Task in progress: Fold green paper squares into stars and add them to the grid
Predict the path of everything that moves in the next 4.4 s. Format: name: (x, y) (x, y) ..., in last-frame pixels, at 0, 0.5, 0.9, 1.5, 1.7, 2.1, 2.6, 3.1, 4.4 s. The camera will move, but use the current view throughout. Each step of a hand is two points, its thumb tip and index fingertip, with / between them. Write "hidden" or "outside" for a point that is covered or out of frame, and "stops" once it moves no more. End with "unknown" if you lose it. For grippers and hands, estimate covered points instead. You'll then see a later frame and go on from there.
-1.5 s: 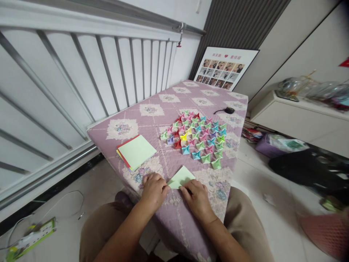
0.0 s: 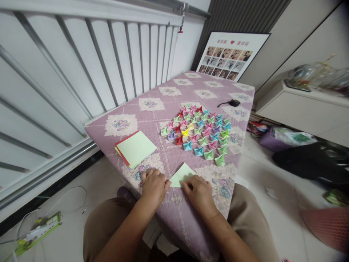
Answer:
light green paper sheet: (183, 176) (182, 176) (183, 175) (185, 175) (185, 175) (184, 174) (184, 176) (185, 178) (193, 182)
left hand: (169, 181)/(164, 183) (168, 181)/(163, 183) (169, 186)/(178, 185) (169, 187)/(177, 184) (169, 186)/(176, 183) (170, 185)/(175, 183) (165, 184)/(173, 180) (161, 185)/(173, 180) (180, 189)/(179, 186)
right hand: (183, 181)/(187, 187) (183, 181)/(188, 188) (183, 182)/(187, 188) (184, 187)/(181, 185) (179, 193)/(175, 189) (174, 197)/(171, 186) (183, 198)/(181, 188) (191, 198)/(186, 189) (209, 197)/(205, 196)

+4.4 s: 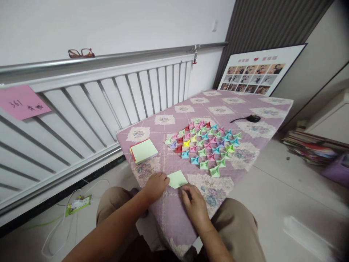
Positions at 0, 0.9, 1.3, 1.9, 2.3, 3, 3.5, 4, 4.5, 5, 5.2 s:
light green paper sheet: (177, 180) (181, 195) (182, 203) (178, 196) (184, 192) (182, 193) (182, 192) (183, 191) (182, 192) (182, 189) (183, 189)
right hand: (184, 191)/(182, 190) (192, 190)/(191, 187) (189, 191)/(188, 189) (189, 192)/(189, 192) (192, 193)/(188, 189) (188, 200)/(183, 194) (188, 203)/(183, 196) (188, 205)/(183, 196) (187, 203)/(184, 198) (187, 201)/(187, 201) (187, 200)/(187, 201)

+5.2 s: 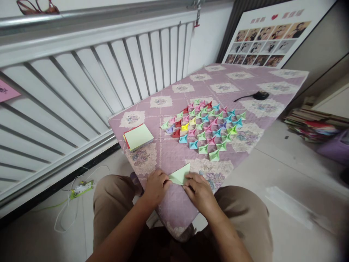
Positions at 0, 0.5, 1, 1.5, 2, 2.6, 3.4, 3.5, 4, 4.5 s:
left hand: (170, 181)/(169, 182) (169, 177)/(167, 179) (169, 176)/(166, 178) (170, 176)/(165, 177) (170, 175)/(165, 177) (167, 176)/(166, 175) (173, 184)/(178, 183) (172, 185)/(178, 183) (167, 185)/(170, 181) (162, 184)/(166, 181)

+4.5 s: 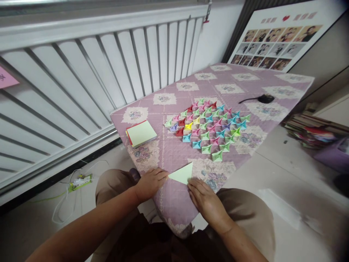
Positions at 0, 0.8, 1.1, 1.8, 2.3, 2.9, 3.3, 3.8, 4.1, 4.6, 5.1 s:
light green paper sheet: (183, 174) (186, 173) (185, 174) (183, 176) (184, 179) (185, 177) (186, 176) (191, 176) (186, 176) (181, 178) (180, 180)
left hand: (164, 182)/(168, 179) (184, 188)/(187, 183) (183, 190)/(188, 185) (183, 190)/(188, 185) (183, 190)/(187, 186) (182, 189)/(186, 187) (176, 190)/(181, 187) (193, 183)/(191, 181) (188, 180)/(185, 178) (179, 180)/(180, 180) (179, 181)/(180, 184)
right hand: (190, 191)/(185, 186) (193, 189)/(189, 184) (192, 171)/(196, 165) (188, 166)/(191, 163) (189, 169)/(192, 171) (187, 177)/(189, 164) (188, 177)/(191, 164) (191, 177)/(195, 165) (192, 181)/(192, 168) (194, 184)/(191, 177) (193, 188)/(191, 181)

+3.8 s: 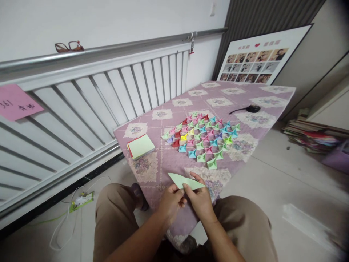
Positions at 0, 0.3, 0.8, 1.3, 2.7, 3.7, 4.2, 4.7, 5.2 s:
light green paper sheet: (185, 183) (181, 183) (176, 185) (176, 187) (179, 188) (180, 190) (183, 193) (183, 192) (183, 190)
left hand: (187, 188)/(186, 188) (182, 186)/(181, 185) (175, 188)/(177, 189) (175, 189)/(176, 192) (175, 191)/(178, 193) (175, 192)/(179, 193) (176, 194)/(180, 193) (175, 194)/(178, 195) (177, 191)/(177, 194)
right hand: (185, 183)/(189, 173) (185, 187)/(186, 175) (187, 190)/(185, 183) (186, 192)/(185, 187) (186, 195)/(186, 192) (186, 191)/(186, 185) (185, 192)/(184, 194) (186, 191)/(185, 195) (185, 187)/(184, 185)

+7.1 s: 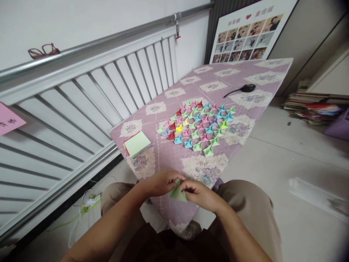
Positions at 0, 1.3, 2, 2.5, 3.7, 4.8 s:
light green paper sheet: (178, 193) (181, 197) (182, 197) (180, 200) (179, 197) (177, 189)
left hand: (175, 183)/(188, 182) (179, 193)/(181, 189) (178, 195)/(175, 192) (179, 207)/(177, 205) (173, 205)/(174, 203) (174, 196)/(175, 195)
right hand: (181, 194)/(180, 195) (183, 195)/(184, 197) (186, 199)/(181, 197) (186, 200)/(182, 202) (185, 198)/(183, 201) (183, 191)/(179, 192)

